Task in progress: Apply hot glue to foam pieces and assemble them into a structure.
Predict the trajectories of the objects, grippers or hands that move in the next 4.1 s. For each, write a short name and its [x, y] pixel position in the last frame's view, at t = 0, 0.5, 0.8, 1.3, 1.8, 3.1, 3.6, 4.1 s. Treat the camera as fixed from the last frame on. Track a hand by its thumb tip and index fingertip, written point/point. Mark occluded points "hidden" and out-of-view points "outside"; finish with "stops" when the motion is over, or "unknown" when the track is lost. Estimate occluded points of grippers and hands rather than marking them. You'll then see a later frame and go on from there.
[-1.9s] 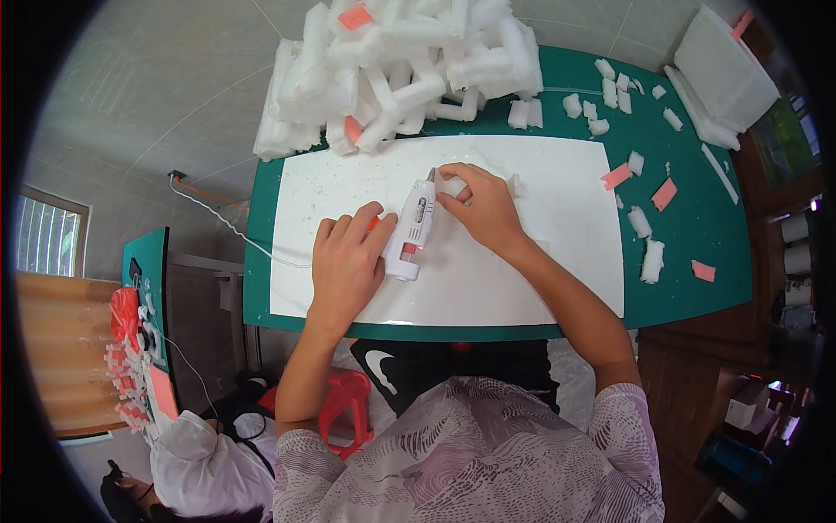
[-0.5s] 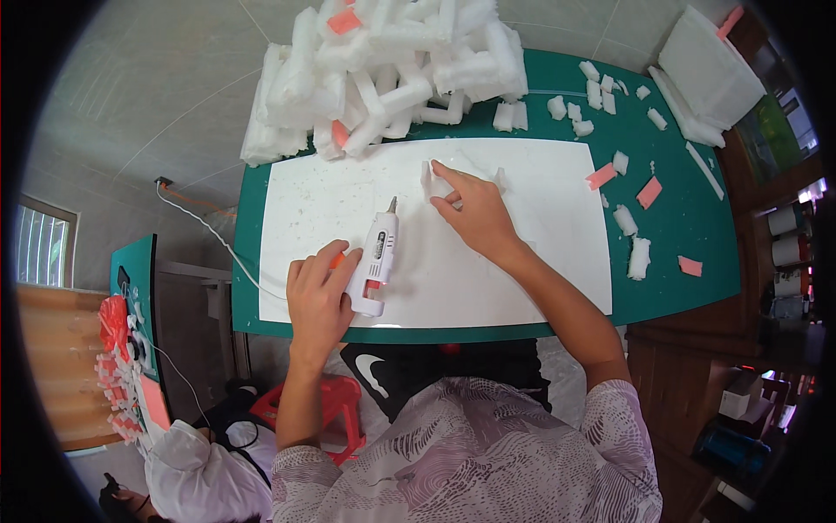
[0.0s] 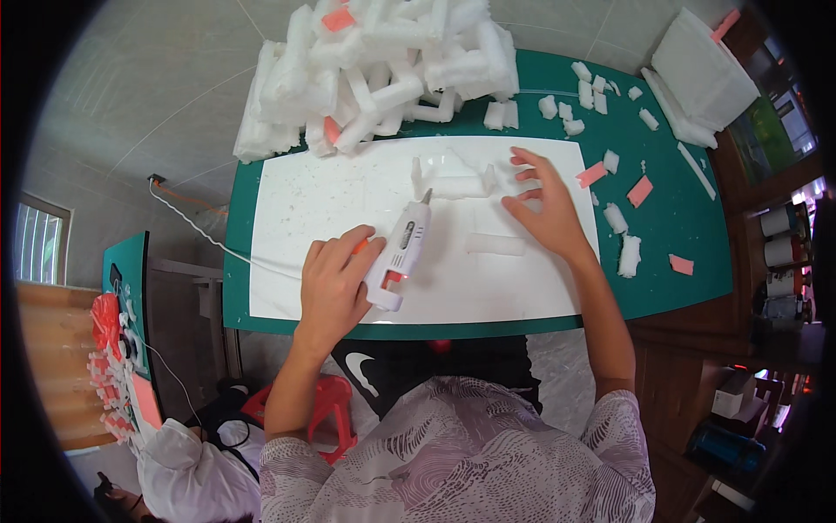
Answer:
white hot glue gun: [401, 251] [433, 231] [424, 228] [429, 232] [414, 239] [431, 243] [430, 246] [429, 250]
U-shaped white foam piece: [453, 186] [441, 186] [425, 183] [425, 191] [418, 183] [430, 192] stops
left hand: [353, 275]/[378, 240] [407, 253]/[412, 223] [394, 248]/[403, 220] [390, 249]/[404, 223] [392, 252]/[397, 222] [396, 256]/[407, 229] [388, 266]/[406, 233] [386, 268]/[406, 238]
right hand: [507, 196]/[510, 154] [478, 200]/[481, 173] [462, 199]/[469, 177] [460, 206]/[466, 185] [450, 209]/[457, 188] [465, 212]/[466, 188] stops

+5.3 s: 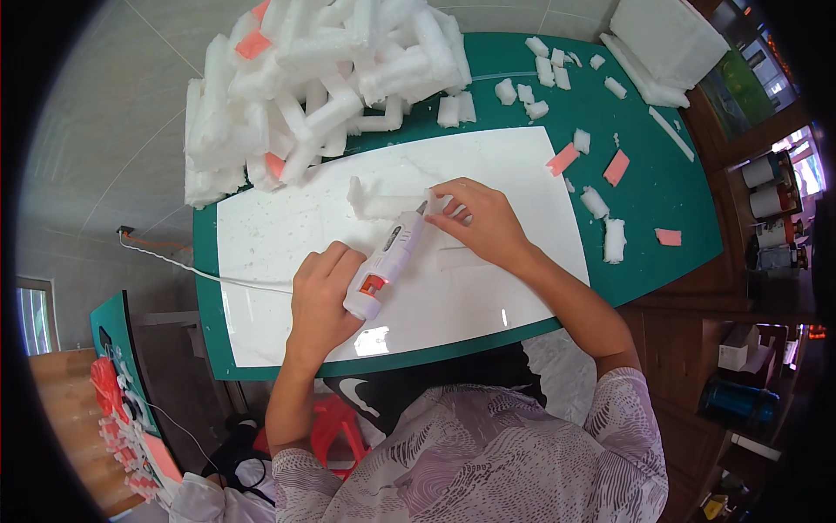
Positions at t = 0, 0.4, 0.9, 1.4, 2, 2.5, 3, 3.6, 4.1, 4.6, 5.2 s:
white hot glue gun: [385, 264] [384, 266] [307, 244] [310, 233] [300, 285] [267, 263] stops
U-shaped white foam piece: [391, 205] [392, 206] [398, 204] [399, 204] [397, 205] [402, 201] [409, 202] [408, 203] [414, 200] stops
straight white foam strip: [462, 258] [462, 258] [462, 258] [462, 258] [462, 258] [462, 258] [462, 258] [462, 258] [456, 265] [424, 168] [417, 162]
left hand: [359, 283]/[361, 265] [354, 285]/[357, 268] [296, 278]/[297, 253] [296, 269]/[296, 254] [293, 303]/[290, 280] [255, 290]/[246, 260] [367, 223]/[359, 185] [369, 221]/[361, 198] [374, 218]/[367, 193] stops
right hand: [429, 219]/[433, 195] [429, 219]/[433, 195] [434, 217]/[437, 194] [434, 216]/[436, 193] [433, 215]/[437, 193] [438, 205]/[441, 181] [448, 204]/[443, 178] [447, 200]/[447, 177] [491, 271]/[474, 248] [459, 177]/[443, 140] [450, 174]/[439, 139]

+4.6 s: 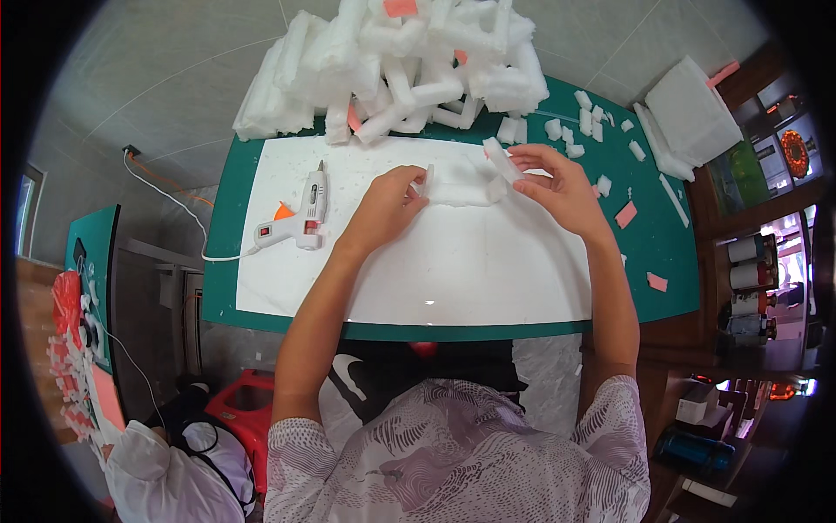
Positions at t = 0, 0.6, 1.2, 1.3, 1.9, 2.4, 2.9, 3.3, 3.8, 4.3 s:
straight white foam strip: [503, 162] [496, 157] [474, 169] stops
left hand: [422, 200]/[420, 175] [424, 198]/[422, 177] [426, 198]/[426, 175] [427, 198]/[427, 175] [426, 200]/[427, 173] [441, 178]/[447, 160] [433, 175]/[440, 160] [427, 190]/[438, 159] stops
right hand: [514, 183]/[508, 150] [505, 179]/[502, 148] [498, 183]/[487, 161] [497, 184]/[486, 161] [491, 188]/[477, 166] [494, 197]/[474, 166] [494, 190]/[477, 158] [492, 192]/[484, 165] stops

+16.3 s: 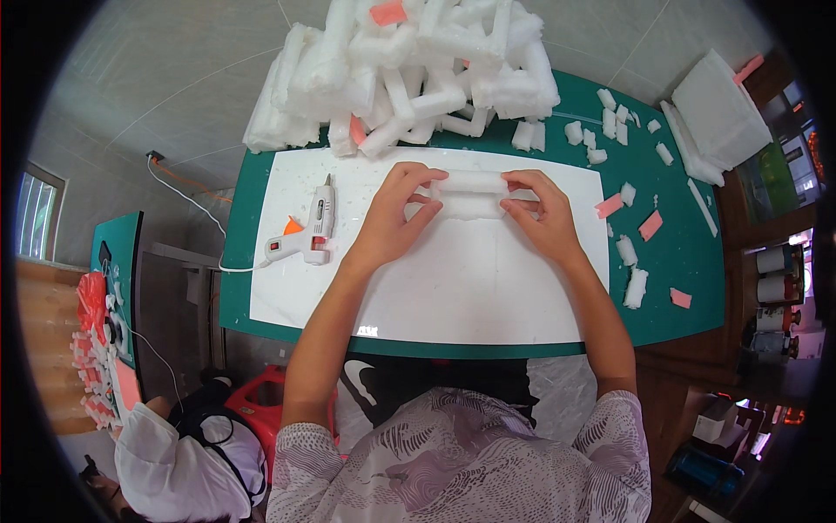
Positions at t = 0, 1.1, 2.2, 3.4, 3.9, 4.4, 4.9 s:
U-shaped white foam piece: [470, 209] [471, 208] [468, 206] [470, 212] [464, 188] [412, 84] [456, 46]
straight white foam strip: [473, 182] [473, 185] [473, 174] [476, 184] [458, 156] outside [455, 1]
left hand: [436, 204]/[445, 175] [435, 208]/[439, 161] [432, 219]/[428, 171] [442, 232]/[437, 185] [427, 208]/[414, 165] [348, 106]/[322, 64] [416, 126]/[405, 102]
right hand: [504, 202]/[501, 175] [503, 207]/[504, 161] [501, 212]/[503, 176] [499, 200]/[513, 170] [499, 203]/[518, 160] [504, 194]/[513, 163] [503, 190]/[510, 173]

